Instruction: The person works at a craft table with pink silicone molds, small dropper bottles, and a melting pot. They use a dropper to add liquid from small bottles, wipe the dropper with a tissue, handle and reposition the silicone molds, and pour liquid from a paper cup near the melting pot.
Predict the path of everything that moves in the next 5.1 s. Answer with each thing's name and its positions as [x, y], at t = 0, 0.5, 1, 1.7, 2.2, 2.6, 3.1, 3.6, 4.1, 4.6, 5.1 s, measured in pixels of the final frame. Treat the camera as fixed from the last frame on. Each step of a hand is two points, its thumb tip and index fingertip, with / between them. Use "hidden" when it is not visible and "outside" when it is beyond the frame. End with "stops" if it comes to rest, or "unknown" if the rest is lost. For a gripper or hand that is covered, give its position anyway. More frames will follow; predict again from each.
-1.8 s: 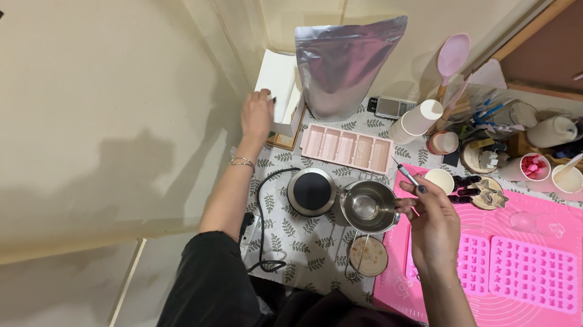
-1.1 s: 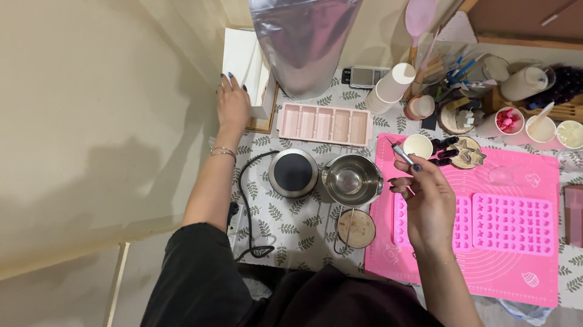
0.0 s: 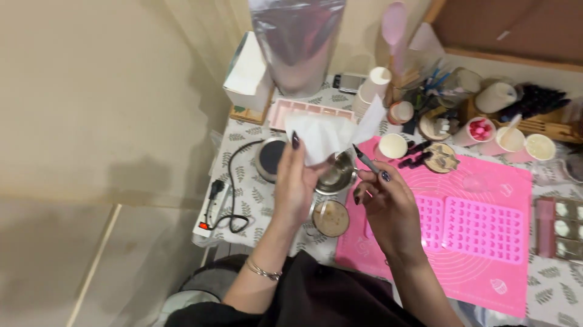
white paper tissue: [326, 134] [486, 220] [561, 244] [565, 204] outside outside [575, 210] [552, 227] [509, 221] [503, 221] [498, 235]
slim metal craft knife: [367, 162] [500, 229] [533, 266] outside outside outside [571, 288] [562, 295] [553, 301] stops
small hexagonal jar of pale green wax: [562, 229] [562, 229] [562, 229] [562, 229] [562, 229] [562, 229] [562, 229] [562, 229] [562, 229] [566, 241] outside
left hand: [299, 145]/[312, 133] [499, 259]/[495, 246] [524, 256]/[513, 241] [523, 209]/[526, 201] outside outside [538, 189]/[538, 195] [531, 181]/[530, 192] [496, 178]/[496, 175] [489, 179]/[493, 181] [497, 207]/[496, 203]
right hand: [387, 178]/[373, 166] [530, 242]/[507, 226] [563, 282]/[534, 264] outside outside outside [576, 296]/[576, 293] outside [568, 251]/outside [561, 248]/[582, 248] outside

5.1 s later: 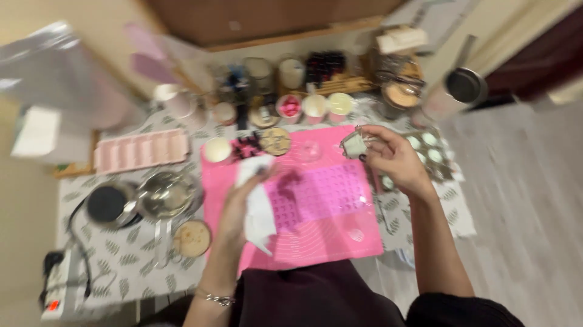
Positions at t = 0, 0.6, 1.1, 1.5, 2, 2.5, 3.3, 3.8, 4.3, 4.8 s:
white paper tissue: [258, 202] [140, 297] outside outside outside outside [157, 274] [194, 245] [208, 250] [220, 247]
small hexagonal jar of pale green wax: [353, 145] [118, 243] [81, 208] [99, 200] stops
left hand: [258, 176]/[269, 170] [110, 268]/[141, 241] outside outside/[8, 321] outside outside [137, 276]/[145, 266] [163, 256]/[178, 251] [197, 269]/[196, 251] [192, 270]/[188, 245]
right hand: [369, 161]/[363, 137] [162, 236]/[144, 213] [107, 206]/[88, 191] [118, 202]/[106, 186] [108, 192]/[93, 174] [100, 285]/[94, 280] [160, 268]/[151, 262] [211, 237]/[196, 221] [230, 247]/[219, 243] [236, 246]/[232, 249]

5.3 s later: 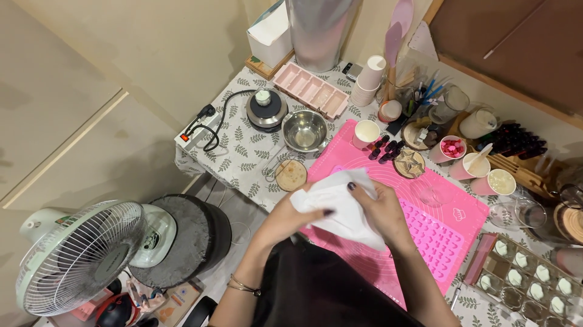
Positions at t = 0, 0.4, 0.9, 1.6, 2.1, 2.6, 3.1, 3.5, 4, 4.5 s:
white paper tissue: [340, 204] [330, 191] [330, 174] [321, 175] [326, 190] [335, 202] [333, 206] [347, 200] [350, 191] [301, 173]
left hand: [325, 214]/[327, 191] [312, 197]/[317, 185] [302, 180]/[309, 182] [294, 167]/[295, 168] [298, 201]/[305, 195] [295, 194]/[307, 180] [262, 164]/[320, 174] [329, 192]/[335, 195] [318, 184]/[328, 176] [282, 171]/[287, 166]
right hand: [351, 189]/[346, 186] [346, 201]/[344, 194] [342, 180]/[347, 165] [342, 179]/[338, 175] [352, 187]/[345, 182] [361, 184]/[354, 176] [370, 180]/[357, 180] [378, 163]/[359, 156] [368, 183]/[362, 176] [331, 154]/[323, 145]

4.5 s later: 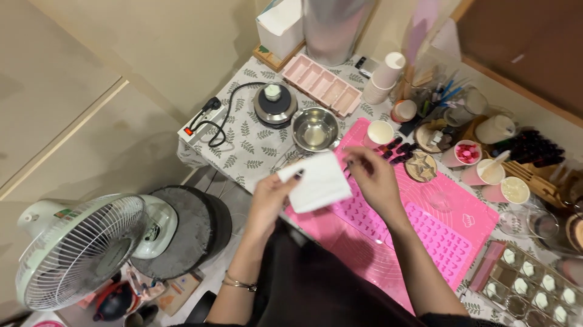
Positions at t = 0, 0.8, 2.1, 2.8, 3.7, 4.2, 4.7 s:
white paper tissue: [317, 182] [205, 108] [214, 102] [393, 216] [470, 225] [476, 219] [412, 192]
small hexagonal jar of pale green wax: [548, 283] [548, 283] [548, 283] [548, 283] [548, 283] [552, 295] [564, 232]
left hand: [298, 180]/[302, 173] [182, 107]/[189, 105] [193, 98]/[201, 95] [385, 198]/[388, 203] [468, 209]/[464, 212] [462, 207]/[463, 207] [400, 181]/[403, 182]
right hand: [350, 165]/[342, 154] [280, 105]/[278, 80] [305, 87]/[309, 73] [489, 264]/[483, 258] [537, 296]/[559, 292] [536, 296]/[557, 298] [543, 235]/[575, 230]

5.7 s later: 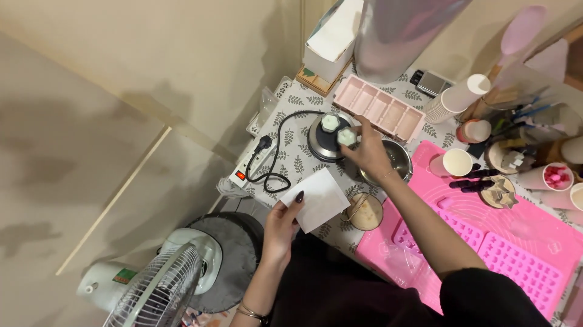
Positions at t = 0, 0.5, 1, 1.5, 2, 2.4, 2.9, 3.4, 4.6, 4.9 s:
white paper tissue: [317, 199] [309, 194] [311, 191] [304, 186] [297, 180] [368, 217] [531, 285] [548, 290] [485, 246] [396, 216]
small hexagonal jar of pale green wax: [347, 137] [335, 142] [335, 139] [334, 138] [329, 131] stops
small hexagonal jar of pale green wax: outside outside outside outside outside outside outside outside outside [433, 155]
left hand: [299, 201]/[304, 195] [290, 195]/[295, 188] [293, 194]/[298, 188] [286, 189]/[290, 183] [277, 183]/[283, 177] [361, 200]/[366, 203] [534, 264]/[531, 268] [550, 269]/[542, 274] [476, 229]/[476, 233] [381, 203]/[385, 200]
right hand: [342, 147]/[356, 119] [330, 149]/[352, 122] [330, 151]/[350, 125] [333, 150]/[344, 123] [386, 159]/[405, 135] [563, 277]/outside outside outside [580, 259]/outside [430, 168]/[437, 141]

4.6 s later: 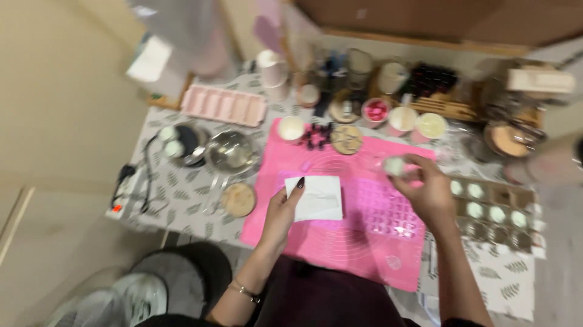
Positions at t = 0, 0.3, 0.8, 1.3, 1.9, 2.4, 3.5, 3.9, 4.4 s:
white paper tissue: [315, 198] [231, 203] [179, 228] [185, 212] [175, 200] [227, 192] [323, 217] [354, 222] [361, 209]
small hexagonal jar of pale green wax: [394, 167] [246, 139] [195, 135] stops
left hand: [300, 187]/[308, 190] [210, 199]/[222, 193] [170, 214]/[164, 196] [176, 198]/[171, 182] [161, 189]/[163, 175] [211, 193]/[219, 187] [319, 220]/[321, 216] [338, 225]/[341, 227] [339, 207]/[348, 221]
right hand: [391, 178]/[407, 157] [246, 151]/[243, 126] [198, 144]/[189, 126] [200, 145]/[192, 127] [213, 161]/[212, 148] [241, 189]/[239, 188] [330, 213]/[325, 208] [362, 219]/[356, 213] [355, 221]/[358, 210]

